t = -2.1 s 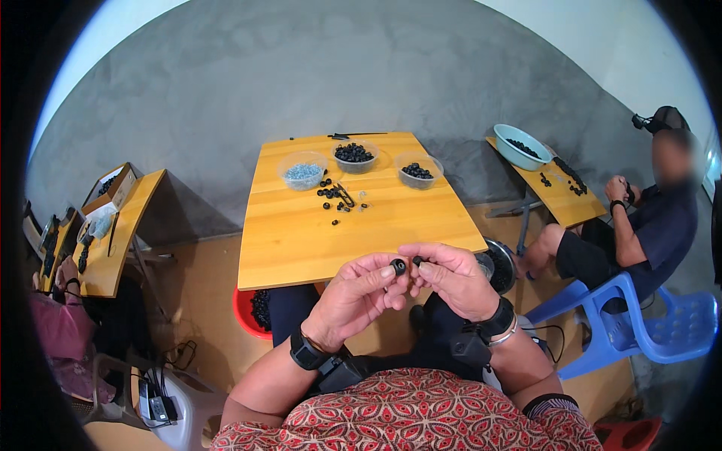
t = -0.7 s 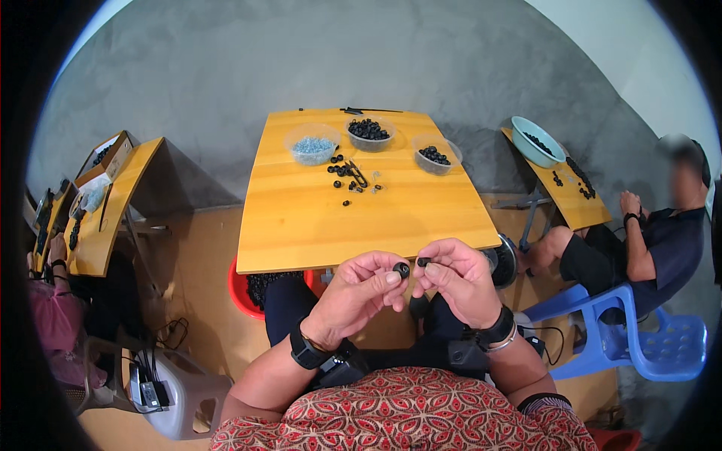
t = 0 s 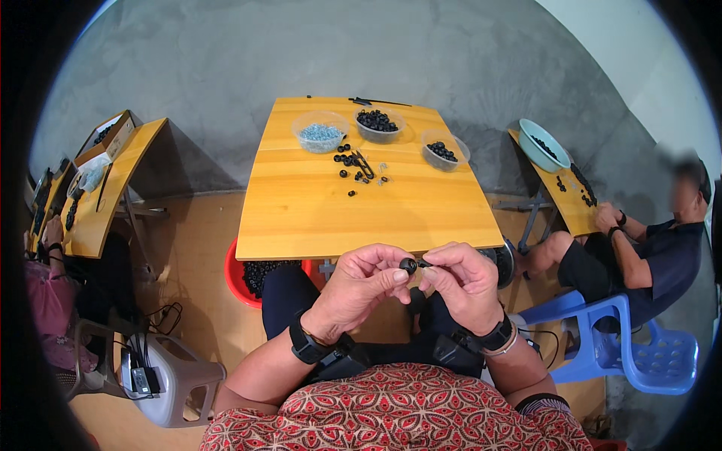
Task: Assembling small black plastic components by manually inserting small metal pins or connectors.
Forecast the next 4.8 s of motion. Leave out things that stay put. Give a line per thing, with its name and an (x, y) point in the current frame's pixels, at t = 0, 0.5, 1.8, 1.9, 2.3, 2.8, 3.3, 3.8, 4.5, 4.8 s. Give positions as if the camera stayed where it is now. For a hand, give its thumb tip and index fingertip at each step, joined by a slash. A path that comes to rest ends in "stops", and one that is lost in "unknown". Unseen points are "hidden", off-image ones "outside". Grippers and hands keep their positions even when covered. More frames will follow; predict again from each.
round black plastic housing: (407, 266) (406, 265) (409, 273) (411, 274) (411, 274) (412, 272) (411, 281) (415, 285) (416, 279) (413, 288)
small black plastic plunger: (425, 265) (422, 268) (421, 276) (423, 277) (421, 280) (421, 276) (420, 287) (420, 290) hidden hidden
left hand: (399, 275)/(408, 262) (401, 277)/(405, 261) (405, 282)/(412, 267) (406, 281)/(414, 269) (406, 278)/(415, 270) (404, 277)/(414, 265) (405, 282)/(416, 277) (406, 278)/(417, 284) (412, 278)/(420, 291) (417, 293)/(423, 302)
right hand: (427, 275)/(428, 264) (426, 276)/(425, 267) (423, 284)/(424, 273) (424, 285)/(425, 275) (428, 282)/(426, 282) (423, 282)/(427, 281) (422, 292)/(423, 277) (425, 293)/(404, 271) (419, 292)/(413, 273) (414, 306)/(409, 281)

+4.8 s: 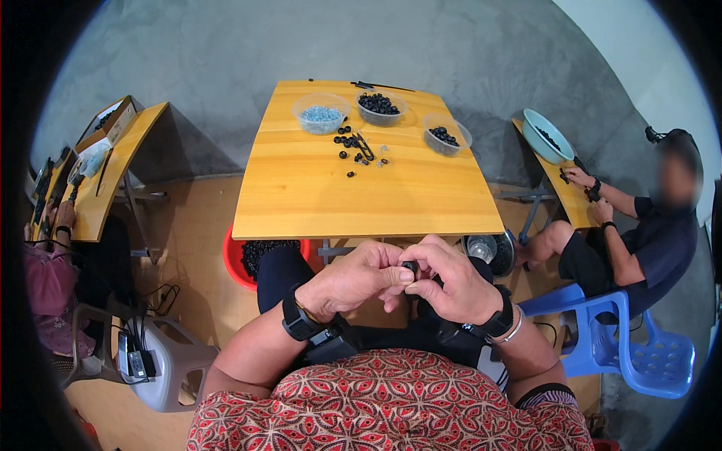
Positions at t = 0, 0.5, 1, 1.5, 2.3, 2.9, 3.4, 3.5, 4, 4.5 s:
round black plastic housing: (410, 267) (409, 264) (420, 263) (422, 271) (432, 262) (437, 285) (437, 285) (439, 276) (434, 253) (426, 248)
small black plastic plunger: hidden hidden (419, 273) (422, 280) hidden hidden hidden hidden hidden (433, 247)
left hand: (413, 272)/(419, 282) (413, 266)/(416, 280) (423, 318)/(434, 229) (440, 320)/(447, 252) (443, 307)/(453, 243) (463, 343)/(477, 261) (459, 329)/(473, 258) (462, 316)/(476, 251) (426, 251)/(435, 249) (417, 248)/(419, 244)
right hand: (410, 286)/(405, 260) (408, 282)/(405, 261) (414, 286)/(412, 258) (415, 297)/(415, 269) (421, 282)/(424, 257) (411, 306)/(426, 272) (419, 304)/(432, 281) (423, 297)/(434, 274) (443, 260)/(438, 233) (437, 252)/(434, 245)

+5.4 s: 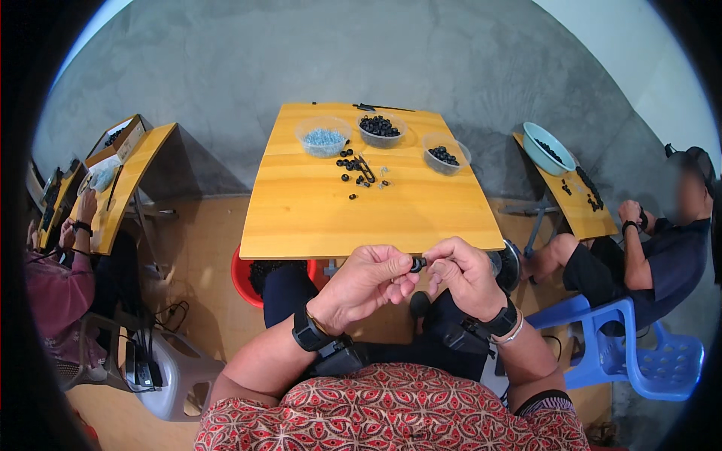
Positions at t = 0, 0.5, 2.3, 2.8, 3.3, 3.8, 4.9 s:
round black plastic housing: (357, 167) (357, 167) (357, 167) (357, 165) (365, 194) (357, 217) (356, 222)
left hand: (401, 257)/(408, 269) (403, 245)/(413, 256) (351, 225)/(364, 224) unknown
right hand: (432, 266)/(427, 259) (423, 260)/(420, 244) (395, 182)/(390, 178) (354, 175)/(360, 168) (367, 198)/(363, 201) (361, 224)/(354, 217) (374, 230)/(368, 223)

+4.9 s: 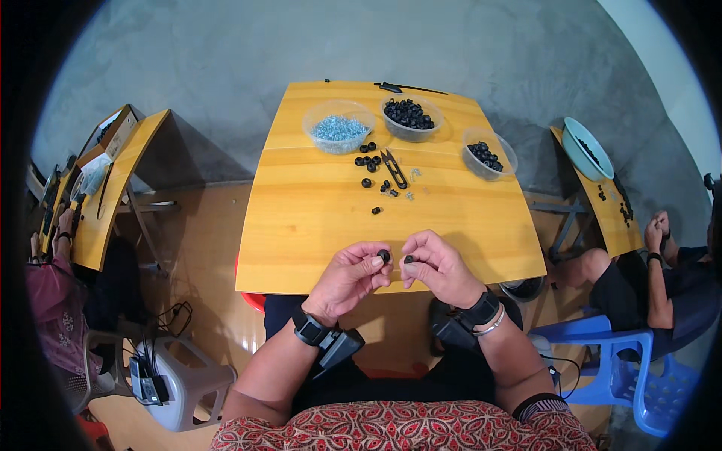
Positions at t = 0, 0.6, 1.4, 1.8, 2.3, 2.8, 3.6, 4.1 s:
round black plastic housing: (384, 256) (382, 253) (381, 254) (381, 254) (378, 251) (384, 253) (379, 254) (410, 298)
small black plastic plunger: (408, 259) (451, 212) hidden hidden hidden hidden (424, 242) (449, 286)
small metal spring: hidden hidden hidden hidden (404, 224) (394, 256) (383, 255) (411, 290)
left hand: (376, 260)/(385, 249) (375, 258)/(385, 250) (376, 258)/(387, 253) (377, 259)/(387, 253) (373, 255)/(386, 244) (379, 257)/(388, 250) (372, 258)/(383, 247) (397, 297)/(412, 285)
right hand: (406, 266)/(399, 254) (445, 225)/(442, 216) (390, 202)/(392, 196) (386, 202)/(390, 198) (407, 224)/(409, 225) (402, 259)/(405, 253) (417, 248)/(407, 242) (450, 290)/(426, 272)

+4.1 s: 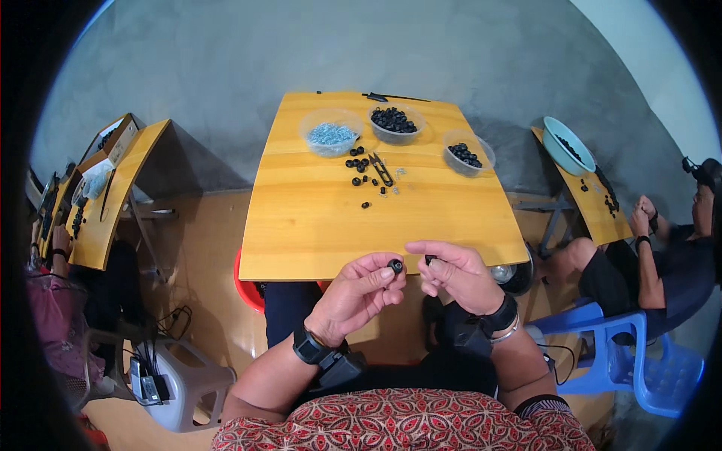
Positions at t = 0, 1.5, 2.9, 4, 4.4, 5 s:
round black plastic housing: (395, 266) (423, 295) (423, 295) (421, 297) (422, 301) (422, 293)
small black plastic plunger: (430, 259) (456, 283) (438, 296) (432, 301) hidden hidden
small metal spring: (397, 266) (427, 294) (432, 295) hidden hidden hidden
left hand: (385, 272)/(398, 262) (412, 300)/(426, 290) (415, 304)/(424, 288) (413, 303)/(422, 292) (417, 306)/(425, 296) (416, 297)/(424, 286)
right hand: (431, 263)/(409, 249) (454, 292)/(443, 276) (440, 304)/(444, 298) (435, 306)/(438, 306) (434, 312)/(439, 312) (434, 298)/(437, 298)

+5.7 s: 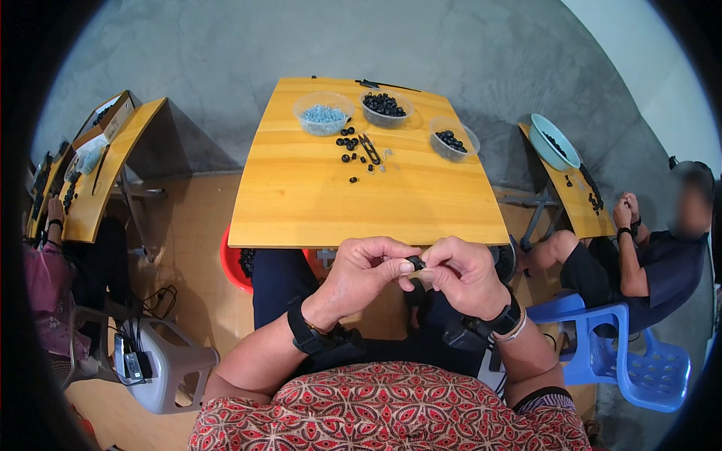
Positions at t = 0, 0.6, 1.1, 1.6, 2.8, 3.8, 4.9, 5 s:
round black plastic housing: (413, 263) (417, 262) (416, 262) (415, 264) (412, 271) (420, 268) (430, 267) (428, 270)
small black plastic plunger: (422, 265) (423, 267) (422, 268) (421, 271) (413, 277) (423, 276) hidden hidden
left hand: (407, 268)/(416, 258) (408, 263)/(420, 256) (405, 265)/(413, 256) (407, 267)/(415, 258) (407, 272)/(406, 217) (440, 309)/(444, 250) (422, 275)/(430, 278) (423, 272)/(430, 280)
right hand: (423, 272)/(432, 272) (420, 275)/(432, 270) (419, 276)/(425, 274) (417, 278)/(424, 277) (414, 282)/(395, 252) (417, 288)/(415, 258) (418, 279)/(425, 255) (418, 281)/(424, 257)

